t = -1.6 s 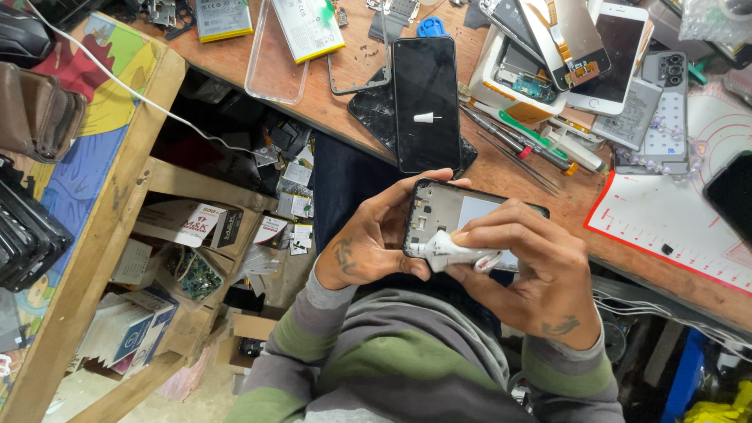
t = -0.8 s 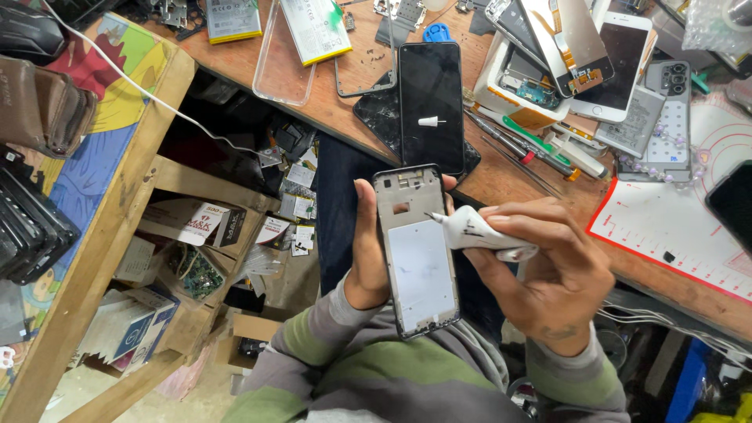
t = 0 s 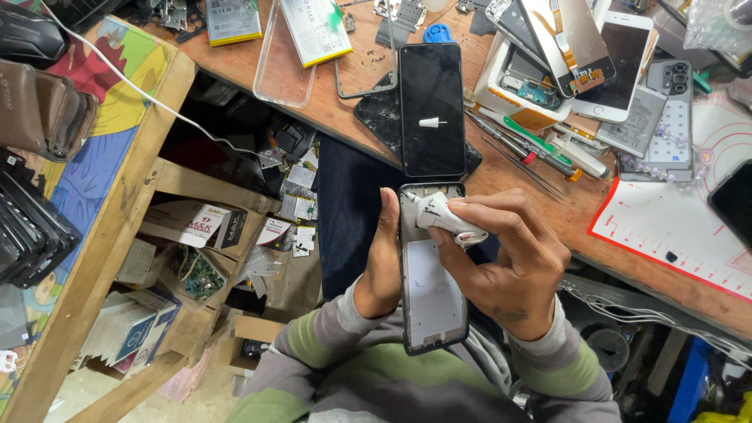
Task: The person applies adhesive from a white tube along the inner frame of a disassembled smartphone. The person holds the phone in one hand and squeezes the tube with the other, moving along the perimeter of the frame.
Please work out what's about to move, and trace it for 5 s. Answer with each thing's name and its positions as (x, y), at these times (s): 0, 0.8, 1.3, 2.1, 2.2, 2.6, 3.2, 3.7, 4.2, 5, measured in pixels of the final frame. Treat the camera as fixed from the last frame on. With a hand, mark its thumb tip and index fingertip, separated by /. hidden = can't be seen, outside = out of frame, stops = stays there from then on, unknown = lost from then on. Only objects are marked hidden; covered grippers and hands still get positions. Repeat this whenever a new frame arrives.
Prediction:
white adhesive tube: (447, 219) (453, 215) (455, 216) (459, 222) (458, 227) (461, 223) (461, 230) (461, 226) (458, 237) (459, 234)
left hand: (378, 192)/(449, 198) (382, 194)/(452, 201) (382, 195)/(455, 206) (387, 193)/(464, 207) stops
right hand: (435, 228)/(460, 201) (442, 225)/(465, 200) (443, 223)/(467, 201) (447, 233)/(469, 207) (446, 237)/(468, 210) (451, 234)/(472, 205) (447, 240)/(468, 212) (450, 236)/(471, 208) (444, 247)/(465, 219) (448, 244)/(466, 216)

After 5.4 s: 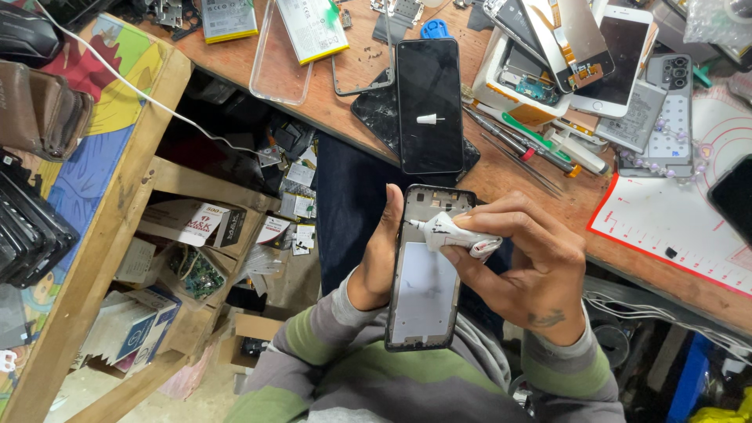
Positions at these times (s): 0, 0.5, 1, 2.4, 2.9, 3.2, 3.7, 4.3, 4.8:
disassembled smartphone frame: (429, 267) (429, 268) (429, 266) (427, 265) (427, 264) (427, 263) (424, 247) (478, 177) (509, 163)
white adhesive tube: (456, 236) (456, 236) (454, 241) (452, 245) (450, 252) (450, 254) (469, 240) (592, 227) (602, 226)
left hand: (385, 188)/(458, 209) (384, 188)/(456, 208) (383, 184)/(460, 205) (384, 184)/(464, 204) (381, 181)/(466, 204) (380, 180)/(465, 201) (373, 170)/(459, 186) (420, 112)/(499, 117) (469, 175)/(505, 155)
right hand: (446, 249)/(461, 218) (447, 245)/(464, 218) (445, 254)/(460, 224) (443, 257)/(457, 228) (439, 267)/(454, 238) (438, 269)/(452, 241) (462, 259)/(480, 228) (611, 236)/(595, 216) (631, 234)/(617, 174)

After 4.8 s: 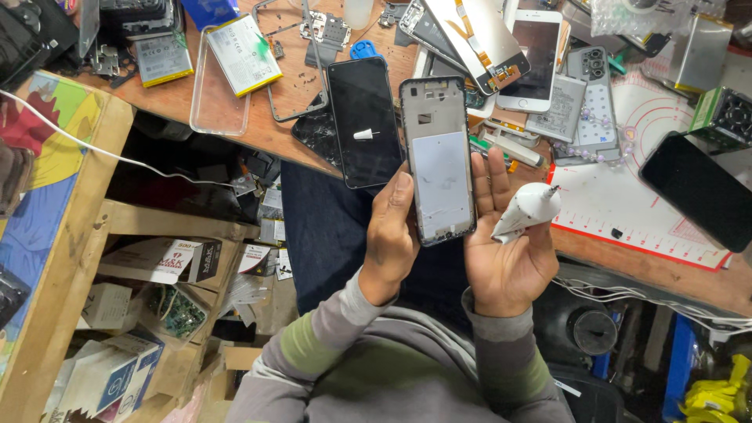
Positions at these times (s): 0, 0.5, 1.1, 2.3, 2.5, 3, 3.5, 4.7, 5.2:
disassembled smartphone frame: (437, 161) (408, 174) (406, 185) stops
white adhesive tube: (526, 209) (488, 219) (407, 216) (394, 222) (394, 222) (395, 228) (392, 229) (394, 236) (396, 234)
left hand: (400, 177)/(435, 154) (339, 167)/(395, 147) (299, 155)/(409, 141) (302, 155)/(413, 147) (301, 154)/(413, 146) (299, 156)/(409, 144) (301, 160)/(407, 145) stops
right hand: (549, 214)/(534, 158) (474, 231)/(498, 209) (407, 233)/(407, 205) (404, 231)/(392, 214) (404, 232)/(393, 215) (406, 236)/(397, 219) (406, 240)/(395, 221) (397, 247)/(396, 232) (400, 245)/(397, 229)

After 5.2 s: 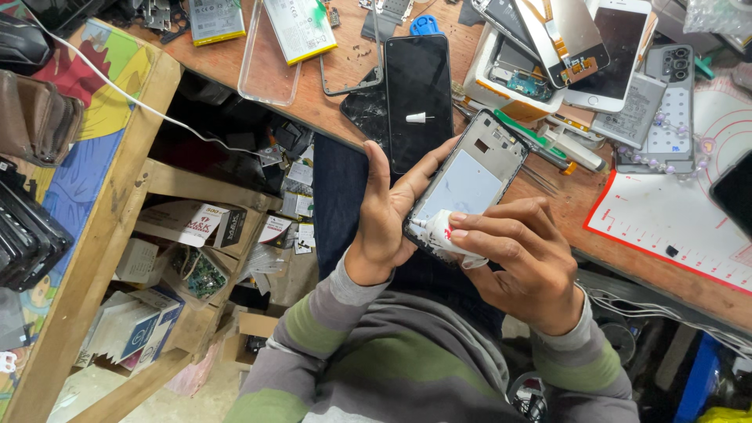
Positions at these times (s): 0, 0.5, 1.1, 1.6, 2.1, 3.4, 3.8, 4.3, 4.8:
white adhesive tube: (452, 236) (450, 241) (452, 236) (457, 228) (455, 232) (465, 218) stops
right hand: (452, 247)/(457, 232) (449, 250)/(456, 238) (452, 248)/(459, 234) (458, 240)/(463, 227) (456, 245)/(462, 233) (462, 231)/(471, 219) stops

